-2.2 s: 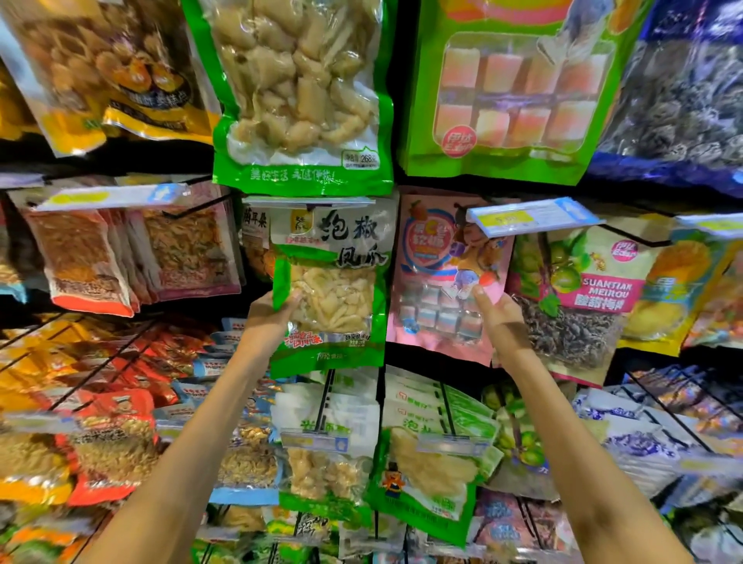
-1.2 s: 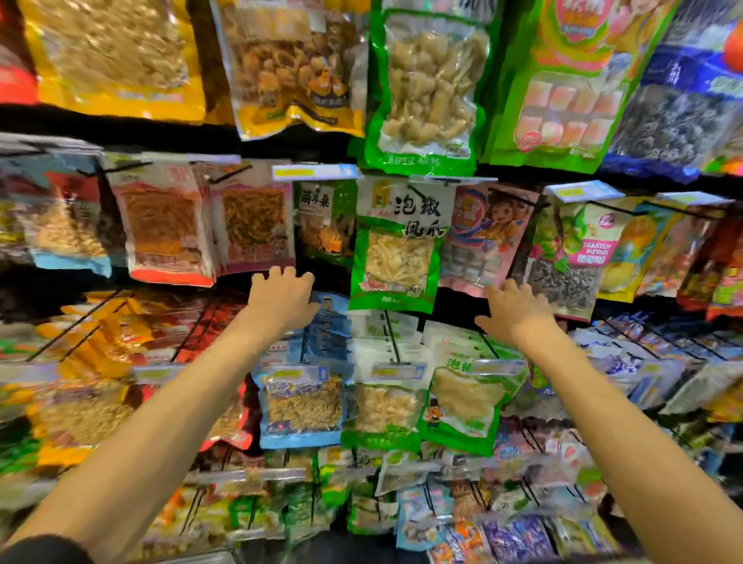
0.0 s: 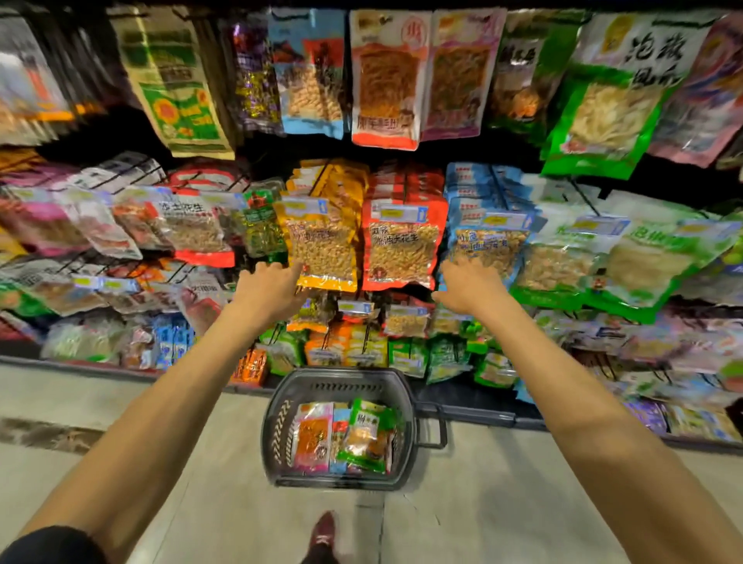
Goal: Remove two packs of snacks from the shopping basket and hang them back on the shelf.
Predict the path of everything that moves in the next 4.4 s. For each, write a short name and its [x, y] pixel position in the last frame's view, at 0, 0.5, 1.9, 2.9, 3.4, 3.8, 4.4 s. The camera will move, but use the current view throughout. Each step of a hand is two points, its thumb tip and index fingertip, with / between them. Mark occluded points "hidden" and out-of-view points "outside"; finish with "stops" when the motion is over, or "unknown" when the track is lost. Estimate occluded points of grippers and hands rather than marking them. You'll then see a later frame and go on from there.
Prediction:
pink and white konjac snack pack: [311, 437] [311, 437] [313, 435] [315, 428] [306, 381] [313, 348] [381, 300]
green cat-ear crisps pack: [368, 436] [368, 436] [367, 432] [365, 428] [362, 383] [399, 345] [536, 323]
left hand: [306, 293]/[289, 277] [284, 358]/[278, 352] [316, 437]/[297, 434] [310, 428]/[309, 424] [294, 378]/[297, 381] [294, 342]/[301, 350] [360, 284]/[357, 306]
right hand: [430, 293]/[445, 269] [356, 345]/[369, 331] [367, 437]/[384, 437] [360, 437]/[367, 433] [363, 380]/[374, 382] [413, 349]/[418, 346] [559, 330]/[565, 327]

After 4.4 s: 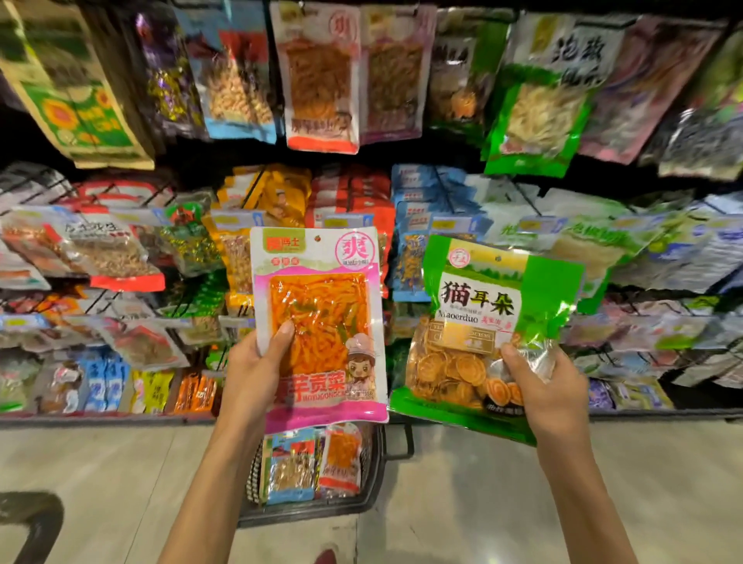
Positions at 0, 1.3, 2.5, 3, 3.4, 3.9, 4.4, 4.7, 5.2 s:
pink and white konjac snack pack: [320, 328] [411, 105] [402, 102] [401, 104] [399, 98] [390, 95] [397, 94] [396, 92] [394, 101]
green cat-ear crisps pack: [485, 337] [526, 144] [506, 98] [505, 102] [487, 96] [478, 96] [472, 95] [467, 95] [471, 105]
left hand: [292, 314]/[295, 336] [381, 98]/[387, 106] [383, 90]/[387, 93] [383, 94]/[386, 99] [383, 86]/[386, 95] [382, 76]/[364, 90] [382, 95]/[376, 115] [385, 115]/[374, 120] [358, 149]/[347, 121]
right hand: [508, 344]/[513, 339] [546, 146]/[549, 144] [533, 88]/[537, 87] [531, 92]/[533, 94] [510, 86]/[512, 92] unknown

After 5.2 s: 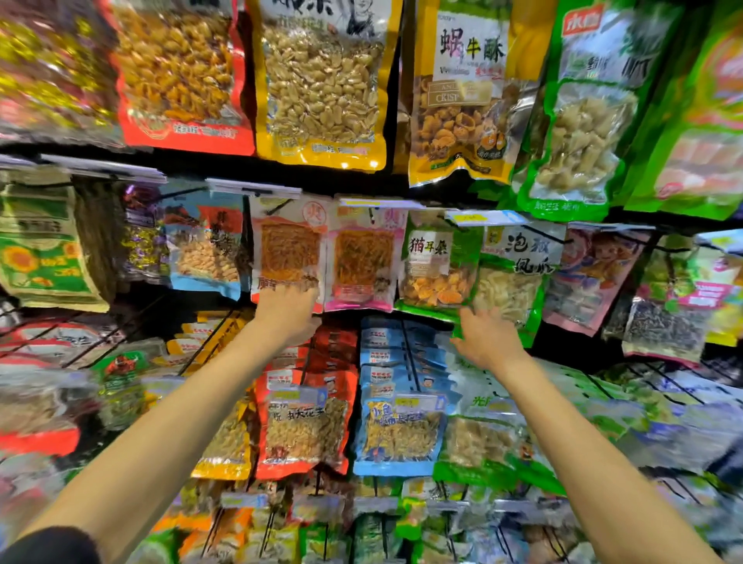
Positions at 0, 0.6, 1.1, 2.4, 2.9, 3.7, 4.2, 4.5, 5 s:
red and white konjac snack pack: hidden outside outside outside outside outside outside outside [180, 520]
left hand: [319, 321]/[311, 290] [169, 463]/[159, 432] outside outside outside outside outside outside outside/[10, 503]
right hand: [451, 338]/[464, 320] [333, 462]/[350, 430] outside/[262, 553] outside outside outside outside outside [213, 510]/[207, 535]

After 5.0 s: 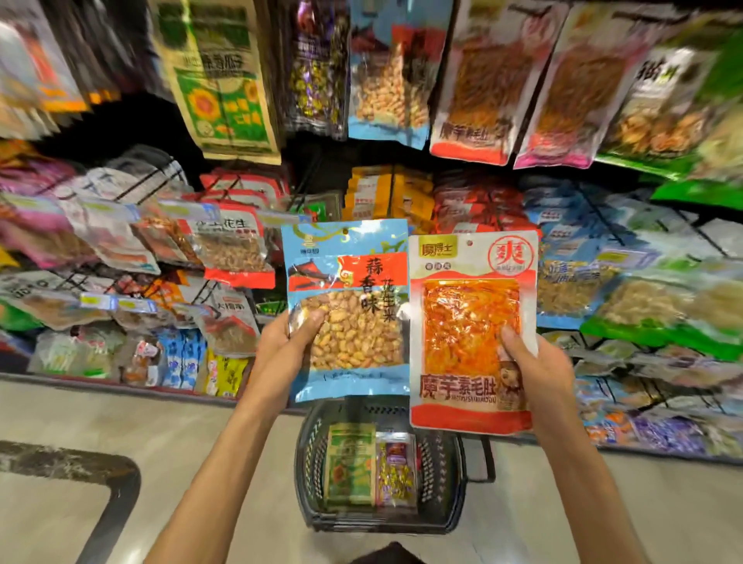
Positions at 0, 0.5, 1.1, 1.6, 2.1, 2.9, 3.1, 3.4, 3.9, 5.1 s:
blue garlic peanut pack: [348, 309] [398, 207] [416, 95] [396, 79] [398, 83] [400, 86] [402, 87] [404, 86] [409, 72] [396, 68]
red and white konjac snack pack: [474, 331] [529, 242] [558, 147] [536, 115] [532, 111] [530, 108] [535, 112] [537, 112] [513, 98] [499, 83]
left hand: [322, 313]/[332, 309] [354, 223]/[359, 231] [367, 114]/[373, 110] [362, 88]/[369, 87] [363, 89]/[369, 89] [368, 85]/[370, 106] [368, 88]/[373, 100] [371, 87]/[375, 100] [382, 74]/[384, 69] [355, 163]/[336, 141]
right hand: [505, 326]/[500, 344] [550, 242]/[534, 255] [580, 154]/[562, 177] [565, 126]/[546, 149] [563, 120]/[548, 140] [560, 112]/[547, 118] [565, 114]/[552, 125] [565, 114]/[553, 121] [534, 96]/[529, 112] [492, 194]/[514, 167]

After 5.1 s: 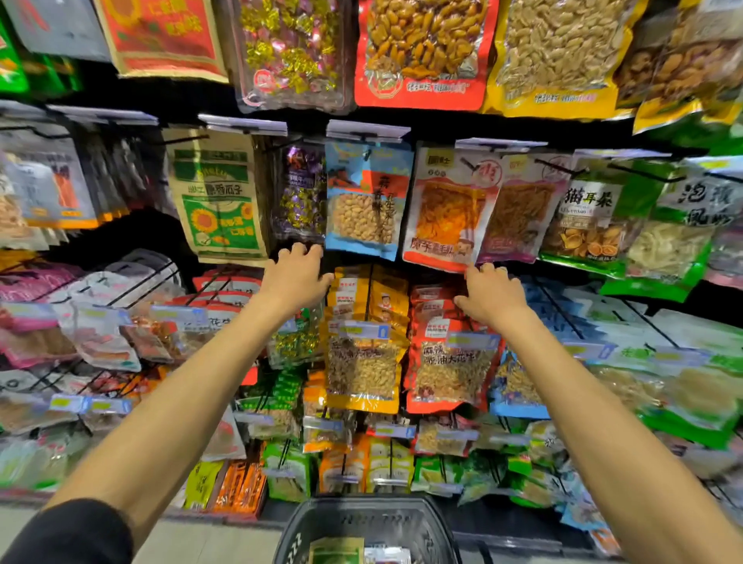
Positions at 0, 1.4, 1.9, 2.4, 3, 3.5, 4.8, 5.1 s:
green and tan sunflower seed bag: [336, 552] [336, 552] [336, 552] outside outside [303, 555] [101, 414] [126, 340]
clear purple beef cube pack: [388, 556] [388, 556] [388, 556] outside outside [370, 534] [233, 393] [241, 331]
left hand: [332, 273]/[317, 254] outside outside outside outside [286, 558]/[284, 548] [17, 423]/[52, 417] [51, 339]/[79, 332]
right hand: [456, 296]/[473, 272] outside outside outside outside [375, 544]/[382, 531] [247, 395]/[251, 375] [258, 322]/[261, 310]

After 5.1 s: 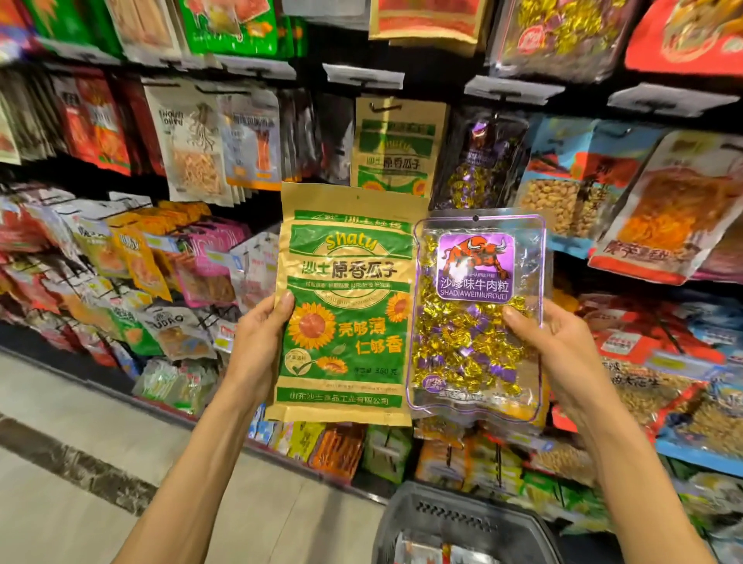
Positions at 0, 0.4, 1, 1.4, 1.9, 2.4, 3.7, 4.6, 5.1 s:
green and tan sunflower seed bag: [347, 305] [357, 243] [349, 203] [351, 199] [357, 198] [364, 198] [378, 184] [378, 173] [378, 173]
clear purple beef cube pack: [477, 316] [477, 245] [446, 209] [454, 206] [478, 200] [483, 199] [475, 184] [480, 178] [480, 178]
left hand: [293, 293]/[308, 291] [307, 232]/[324, 232] [311, 192]/[326, 195] [312, 186]/[327, 193] [318, 178]/[329, 188] [327, 178]/[336, 186] [347, 170]/[352, 180] [349, 205]/[335, 198] [412, 246]/[405, 232]
right hand: [504, 311]/[499, 298] [506, 246]/[501, 234] [482, 213]/[480, 208] [489, 205]/[488, 201] [506, 193]/[502, 191] [510, 192]/[506, 187] [489, 177]/[485, 185] [477, 235]/[502, 225] [517, 286]/[537, 272]

